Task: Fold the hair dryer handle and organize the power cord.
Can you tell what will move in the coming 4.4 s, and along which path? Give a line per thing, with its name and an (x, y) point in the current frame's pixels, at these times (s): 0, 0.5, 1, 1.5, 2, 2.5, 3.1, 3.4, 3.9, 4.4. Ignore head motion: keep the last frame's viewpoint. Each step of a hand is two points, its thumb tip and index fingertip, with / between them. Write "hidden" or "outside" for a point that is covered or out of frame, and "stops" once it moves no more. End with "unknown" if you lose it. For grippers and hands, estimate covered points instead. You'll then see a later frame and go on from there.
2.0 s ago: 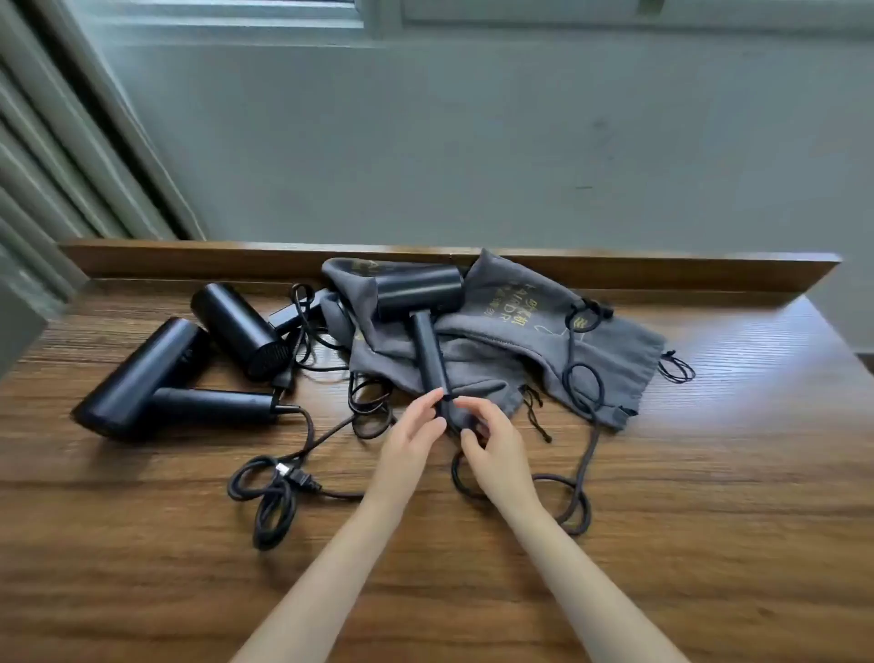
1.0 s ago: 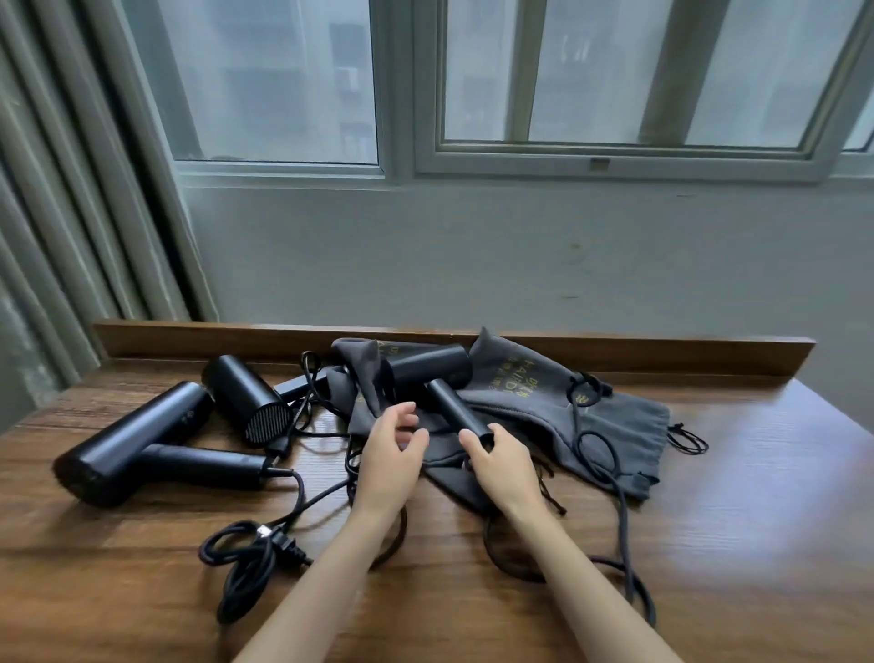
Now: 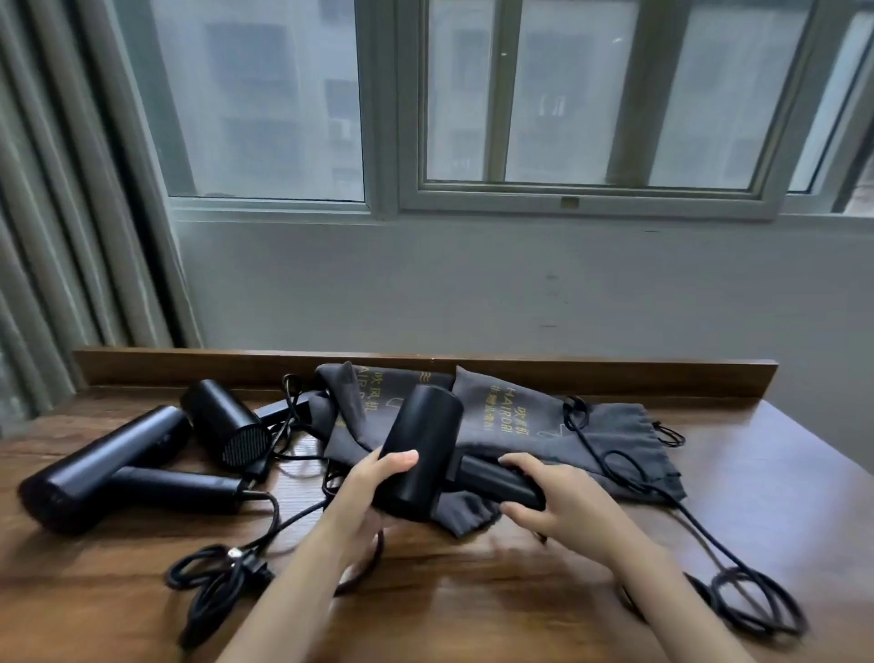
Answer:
black folding hair dryer: (434, 458) (428, 452) (422, 452) (434, 436) (424, 446) (429, 428) (405, 419) stops
black power cord of the folding hair dryer: (703, 540) (703, 540) (703, 540) (703, 540) (703, 540) (703, 540) (703, 540) (609, 505) (491, 493) (494, 502)
left hand: (419, 461)/(429, 452) (410, 459)/(419, 447) (408, 462)/(416, 416) (428, 473)/(417, 411) (428, 445)/(413, 426) (434, 413)/(409, 414) (406, 410)/(367, 411) (478, 479)/(486, 437) (422, 437)/(462, 433) (469, 476)/(492, 478)
right hand: (497, 504)/(491, 456) (487, 496)/(484, 437) (496, 502)/(502, 485) (493, 516)/(499, 515) (480, 468)/(484, 482) (472, 506)/(475, 487) (625, 464)/(619, 446) (592, 477)/(596, 457) (489, 481)/(506, 521) (510, 467)/(501, 423)

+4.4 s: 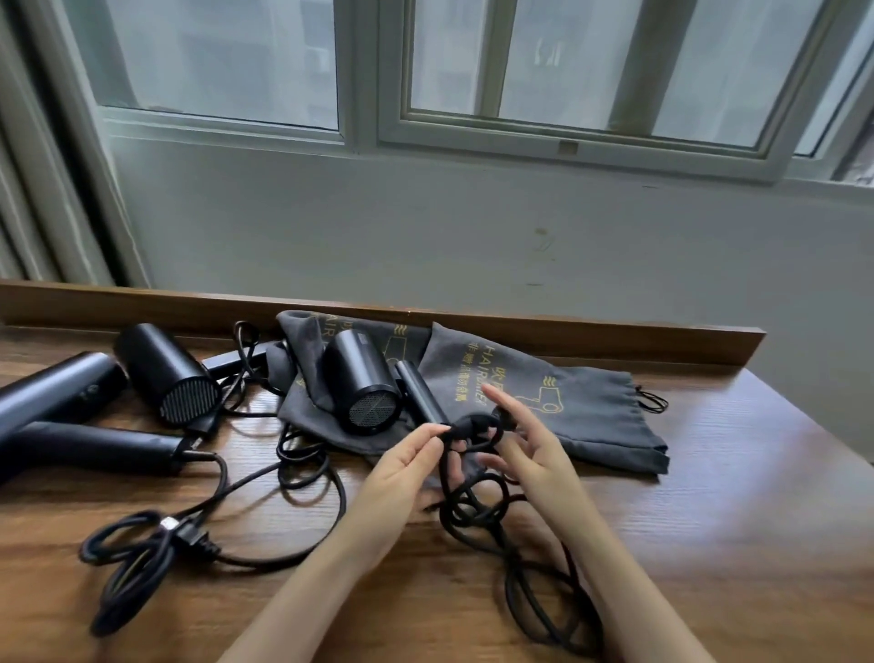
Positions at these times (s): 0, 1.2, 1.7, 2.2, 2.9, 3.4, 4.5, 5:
black power cord of the folding hair dryer: (498, 526) (487, 554) (484, 551) (501, 559) (537, 547) (511, 554) (490, 551) (495, 530)
left hand: (444, 443)/(471, 446) (426, 441)/(449, 422) (388, 416)/(398, 422) (426, 427)/(418, 377) (476, 405)/(493, 377) (484, 474)/(483, 463) (468, 469)/(471, 454) (404, 483)/(426, 470)
right hand: (490, 433)/(483, 385) (490, 430)/(467, 424) (489, 432)/(473, 425) (460, 462)/(441, 456) (513, 421)/(492, 433) (522, 418)/(509, 420) (487, 439)/(483, 453) (545, 419)/(529, 430)

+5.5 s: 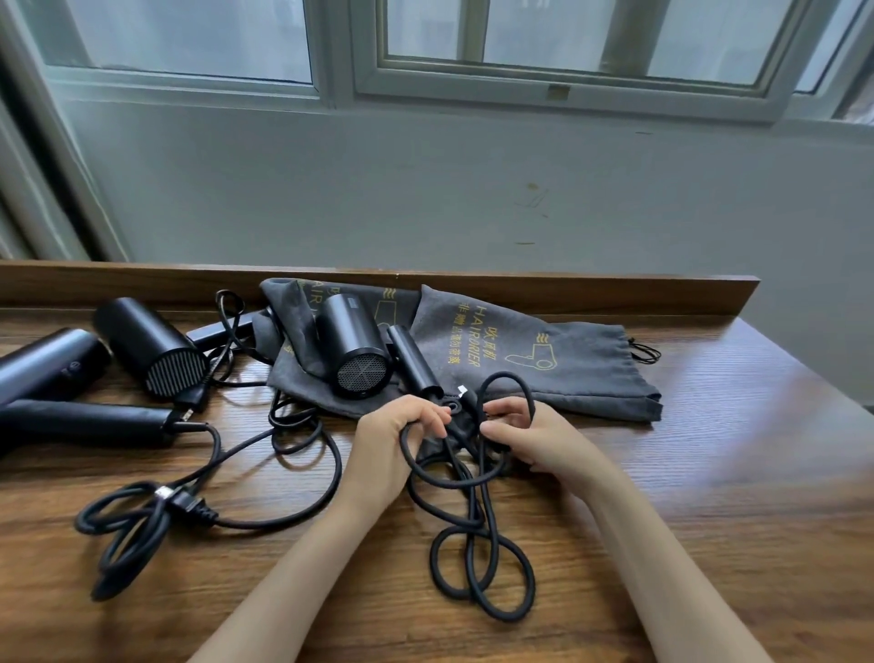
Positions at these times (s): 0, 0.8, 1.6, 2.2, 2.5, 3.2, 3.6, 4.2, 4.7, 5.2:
black power cord of the folding hair dryer: (475, 485) (484, 461) (502, 459) (480, 397) (452, 396) (469, 423) (459, 414) (474, 420) (476, 419) (426, 398)
left hand: (414, 423)/(440, 432) (403, 368)/(428, 391) (480, 410)/(480, 416) (389, 395)/(405, 381) (373, 387)/(389, 359) (416, 408)/(427, 405) (347, 368)/(356, 336) (440, 407)/(453, 405) (414, 405)/(445, 361) (307, 338)/(328, 341)
right hand: (477, 423)/(473, 415) (526, 375)/(518, 401) (570, 359)/(549, 355) (589, 378)/(586, 350) (469, 405)/(454, 366) (468, 394)/(453, 426) (493, 395)/(488, 420) (487, 386)/(484, 409) (498, 377)/(493, 408) (502, 377)/(486, 403)

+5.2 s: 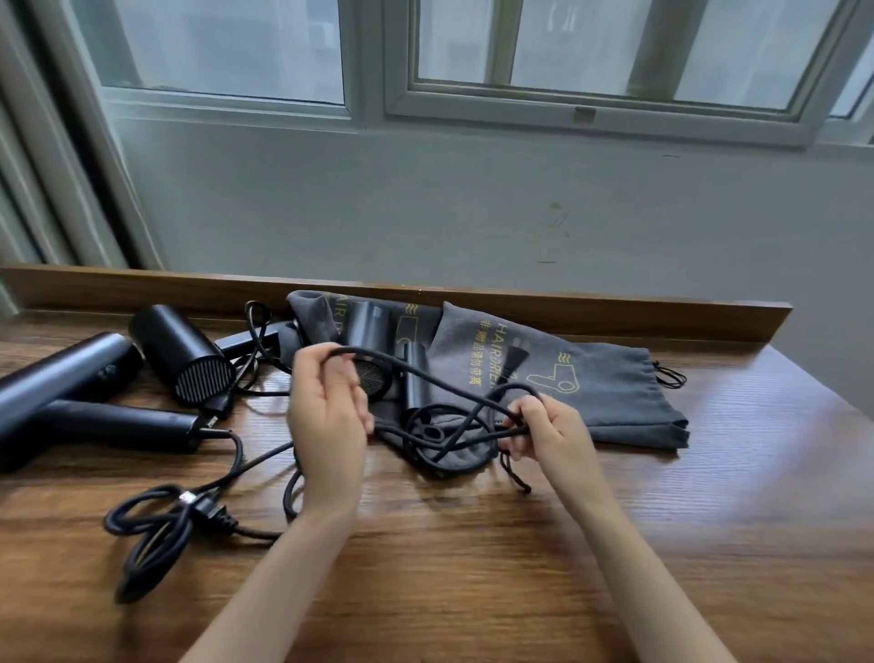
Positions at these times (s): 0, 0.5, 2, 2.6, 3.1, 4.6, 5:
black power cord of the folding hair dryer: (448, 417) (457, 413) (453, 443) (501, 434) (490, 440) (556, 406) (505, 431)
left hand: (334, 353)/(354, 356) (372, 399)/(387, 342) (431, 273)/(438, 267) (501, 390)/(508, 357) (436, 463)/(448, 467) (413, 382)/(427, 395) (408, 384)/(424, 395)
right hand: (524, 399)/(508, 424) (515, 393)/(499, 416) (504, 480)/(459, 427) (538, 385)/(515, 388) (582, 382)/(590, 363) (475, 394)/(477, 334) (544, 435)/(561, 378)

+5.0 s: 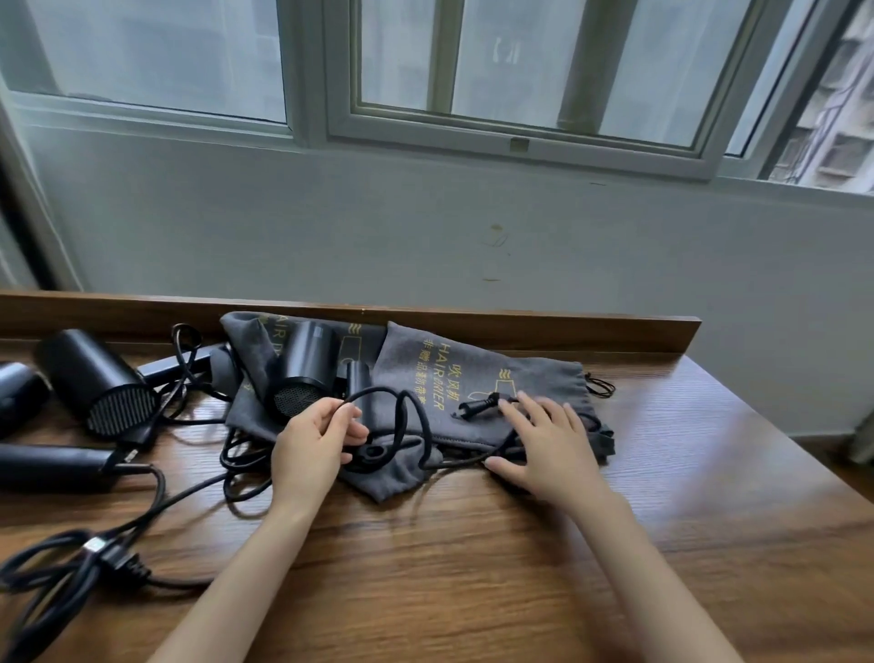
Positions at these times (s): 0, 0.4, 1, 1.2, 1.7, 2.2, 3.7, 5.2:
black power cord of the folding hair dryer: (444, 448) (462, 446) (520, 444) (532, 448) (600, 468) (577, 492) (517, 444) (379, 427)
left hand: (346, 405)/(362, 417) (346, 407)/(362, 420) (365, 403)/(377, 416) (364, 404)/(376, 418) (370, 406)/(379, 425) (370, 403)/(382, 406) (291, 434)/(318, 399) (255, 347)/(264, 361)
right hand: (482, 450)/(498, 394) (505, 444)/(528, 445) (668, 449)/(684, 461) (691, 463)/(708, 473) (444, 438)/(448, 448) (432, 411)/(438, 429) (428, 498)/(448, 476) (457, 454)/(481, 460)

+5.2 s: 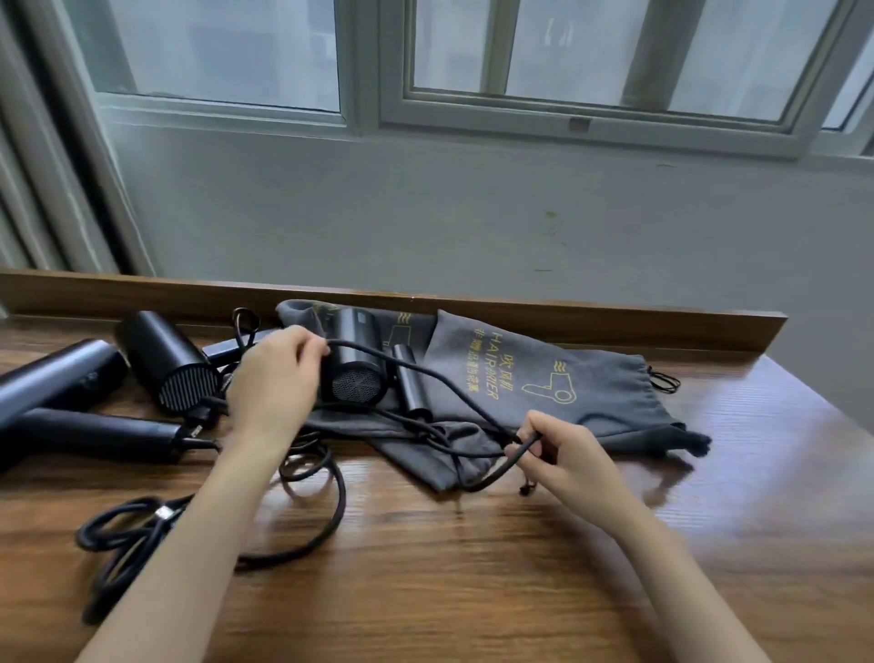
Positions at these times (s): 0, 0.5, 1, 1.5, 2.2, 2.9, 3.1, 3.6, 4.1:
black power cord of the folding hair dryer: (430, 417) (395, 436) (374, 463) (440, 483) (629, 551) (632, 518) (652, 540) (638, 513) (645, 505)
left hand: (311, 332)/(318, 345) (500, 458)/(508, 440) (299, 317)/(316, 343) (393, 281)/(428, 262) (409, 392)/(425, 377) (575, 434)/(581, 401) (541, 439)/(547, 429) (502, 526)/(503, 477) (472, 457)/(476, 477)
right hand: (510, 449)/(537, 457) (517, 455)/(524, 463) (510, 458)/(529, 456) (526, 457)/(472, 428) (711, 345)/(688, 326) (595, 472)/(610, 488) (593, 474)/(612, 491) (552, 507)/(516, 475) (714, 463)/(677, 465)

